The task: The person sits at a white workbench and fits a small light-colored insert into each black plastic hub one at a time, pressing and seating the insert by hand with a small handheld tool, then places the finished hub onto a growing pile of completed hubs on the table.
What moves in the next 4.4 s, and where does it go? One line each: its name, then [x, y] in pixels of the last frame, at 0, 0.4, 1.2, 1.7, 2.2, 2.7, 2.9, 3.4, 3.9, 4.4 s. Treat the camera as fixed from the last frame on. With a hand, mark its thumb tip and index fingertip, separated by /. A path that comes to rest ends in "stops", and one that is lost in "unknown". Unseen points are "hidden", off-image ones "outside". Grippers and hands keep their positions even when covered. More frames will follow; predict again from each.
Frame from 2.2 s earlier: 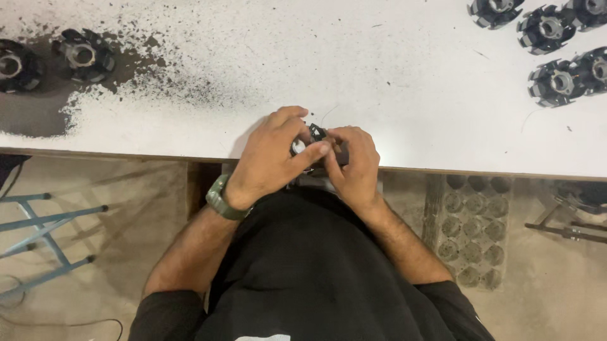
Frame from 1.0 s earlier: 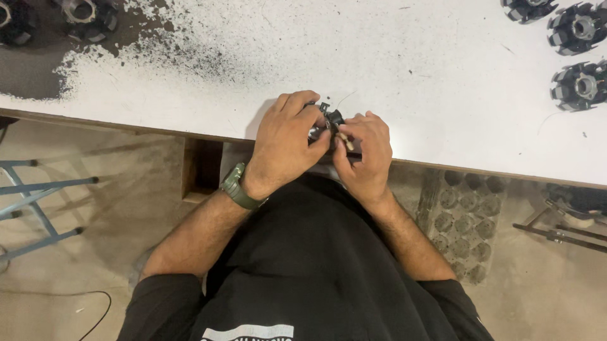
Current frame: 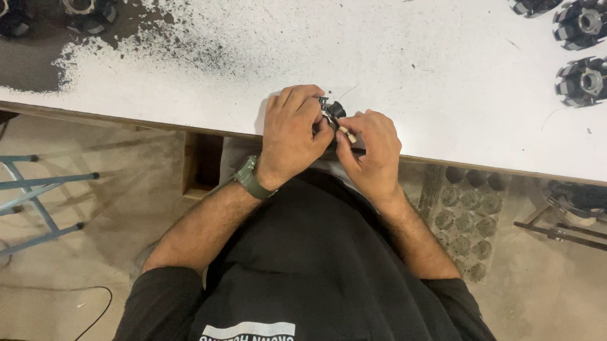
small blade tool with taped handle: [347, 134] [346, 133] [345, 131] [345, 130] [345, 133] [346, 131] [347, 131] [342, 130] [350, 125] [343, 118]
left hand: [320, 120]/[315, 120] [324, 124]/[314, 121] [325, 124]/[316, 120] [320, 123]/[311, 123] [319, 122]/[315, 115] [323, 123]/[314, 120] [320, 122]/[311, 123] [316, 119]/[312, 118] [311, 117]/[304, 94] [314, 118]/[315, 110]
right hand: [341, 132]/[344, 122] [339, 130]/[342, 120] [338, 128]/[341, 120] [339, 129]/[340, 119] [338, 129]/[340, 119] [339, 128]/[340, 118] [339, 129]/[342, 119] [336, 128]/[335, 118] [340, 121]/[342, 112] [336, 115]/[338, 104]

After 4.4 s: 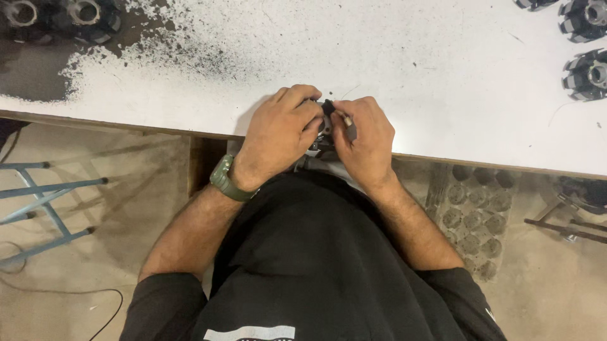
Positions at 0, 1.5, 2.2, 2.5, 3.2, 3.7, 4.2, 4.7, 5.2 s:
small blade tool with taped handle: [344, 118] [508, 84] [409, 102] [363, 116] [358, 116] [352, 121] [353, 119] [352, 119] [361, 112]
black hub with metal center: [319, 123] [563, 37] stops
black hub with metal center: [89, 16] [98, 18] [239, 73] [326, 106] [330, 106] [331, 107] [330, 107] [328, 111] [327, 113]
left hand: [315, 119]/[315, 111] [138, 16]/outside [259, 109]/[237, 8] [328, 137]/[316, 67] [323, 120]/[317, 105] [326, 113]/[324, 103] [326, 111]/[321, 110] [322, 107]/[314, 100] [326, 103]/[324, 99]
right hand: [337, 116]/[338, 105] [503, 101]/[510, 89] [408, 104]/[413, 96] [362, 121]/[369, 111] [349, 114]/[354, 103] [345, 120]/[347, 107] [345, 118]/[347, 108] [346, 117]/[345, 106] [353, 111]/[355, 101]

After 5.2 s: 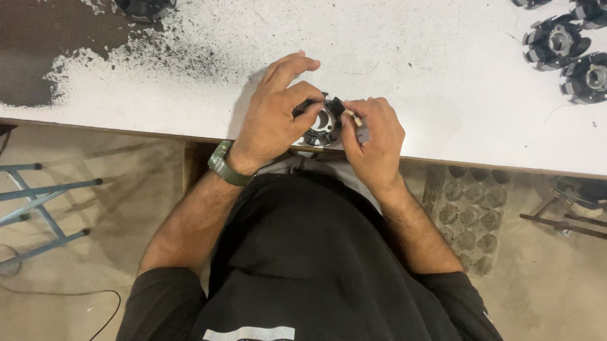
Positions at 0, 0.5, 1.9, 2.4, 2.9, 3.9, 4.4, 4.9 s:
small blade tool with taped handle: [354, 117] [353, 118] [342, 133] [368, 120] [432, 93] [353, 116] [348, 127] [348, 124]
black hub with metal center: [320, 120] [322, 121] [329, 123] [349, 114] [510, 24] stops
black hub with metal center: hidden hidden hidden hidden outside [322, 115] stops
left hand: [319, 107]/[317, 104] [325, 113]/[325, 104] [306, 123]/[307, 116] [318, 139]/[317, 133] [289, 11]/outside [321, 107]/[309, 99] [323, 115]/[320, 109] [326, 116]/[319, 114]
right hand: [346, 116]/[348, 105] [344, 117]/[346, 106] [333, 127]/[334, 120] [365, 112]/[366, 103] [430, 97]/[439, 90] [346, 114]/[351, 103] [341, 124]/[343, 112] [342, 123]/[343, 112]

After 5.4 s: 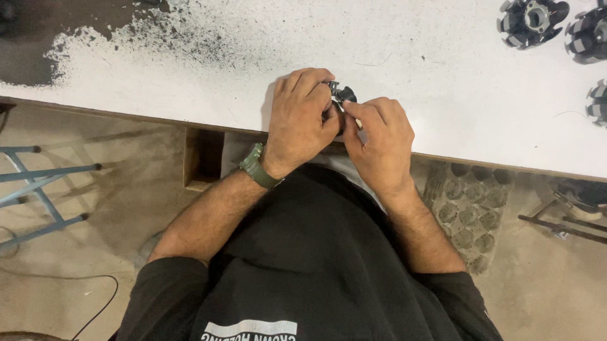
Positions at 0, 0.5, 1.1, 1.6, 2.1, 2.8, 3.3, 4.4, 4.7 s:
small blade tool with taped handle: [356, 121] [363, 111] [365, 111] [358, 112] [352, 119] [352, 128] [484, 91] [358, 113] [354, 115]
black hub with metal center: [335, 108] [331, 113] [335, 113] [332, 112] [335, 114] [335, 111] [582, 88] stops
black hub with metal center: outside outside outside outside outside outside hidden [330, 103] [329, 103]
left hand: [329, 108]/[324, 107] [327, 100]/[335, 80] [322, 98]/[323, 87] [317, 109]/[324, 99] [322, 102]/[323, 94] [320, 116]/[321, 99] unknown
right hand: [349, 116]/[348, 106] [358, 110]/[361, 100] [358, 110]/[361, 98] [351, 109]/[353, 98] [345, 116]/[346, 105] [346, 118]/[343, 108] [480, 107]/[487, 95] [350, 109]/[354, 97] [347, 114]/[349, 100]

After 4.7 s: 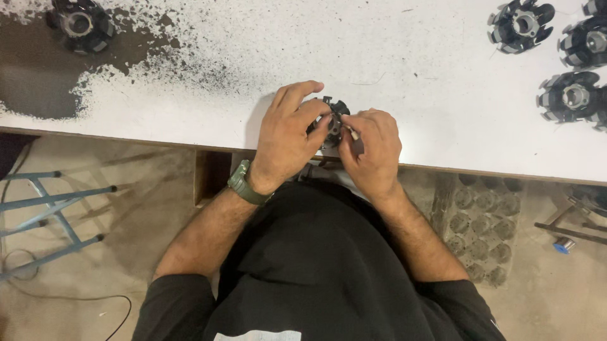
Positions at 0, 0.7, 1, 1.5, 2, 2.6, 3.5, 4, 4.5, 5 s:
small blade tool with taped handle: [352, 132] [353, 128] [350, 130] [358, 124] [356, 125] [347, 133] [398, 114] [406, 114] stops
black hub with metal center: [327, 122] [329, 122] [329, 123] [325, 126] [324, 128] [328, 129] [338, 131] [378, 191] [366, 182] [360, 169]
left hand: [327, 121]/[324, 112] [326, 123]/[323, 117] [322, 122]/[317, 120] [314, 118]/[312, 97] [315, 122]/[317, 116] [316, 125]/[317, 111] [358, 160]/[336, 93] [361, 203]/[374, 177] [370, 210]/[361, 157] [368, 198]/[349, 128]
right hand: [345, 130]/[346, 118] [347, 127]/[346, 117] [345, 129]/[342, 119] [353, 123]/[354, 112] [348, 123]/[350, 112] [341, 131]/[338, 120] [397, 119]/[405, 111] [407, 120]/[416, 111] stops

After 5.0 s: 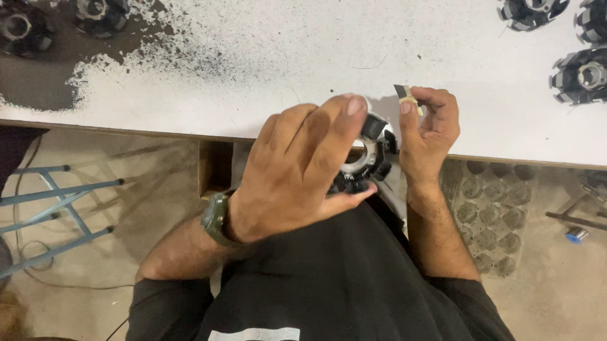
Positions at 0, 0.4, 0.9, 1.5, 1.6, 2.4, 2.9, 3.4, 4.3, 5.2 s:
small blade tool with taped handle: [406, 98] [355, 112] [363, 101] [387, 94] [387, 96] [364, 111] [366, 118] [359, 122] [362, 125] [361, 128]
black hub with metal center: [358, 153] [271, 99] [14, 67] [9, 68] [9, 68] [9, 68] [9, 68] hidden hidden hidden
black hub with metal center: [99, 13] [99, 13] [99, 13] [174, 37] [210, 46] [334, 111] [339, 110] [335, 112] stops
left hand: [368, 185]/[342, 108] [286, 121]/[243, 58] [56, 59]/outside [196, 66]/outside [242, 81]/outside [337, 102]/[324, 92] [340, 115]/[335, 96] [332, 120]/[329, 112] [334, 117]/[330, 111] [331, 115]/[324, 113]
right hand: [407, 103]/[415, 93] [347, 117]/[348, 106] [364, 106]/[367, 95] [388, 98]/[396, 85] [388, 100]/[395, 88] [359, 112]/[365, 99] [358, 118]/[364, 105] [352, 121]/[354, 109] [353, 121]/[353, 111] [353, 123]/[350, 112]

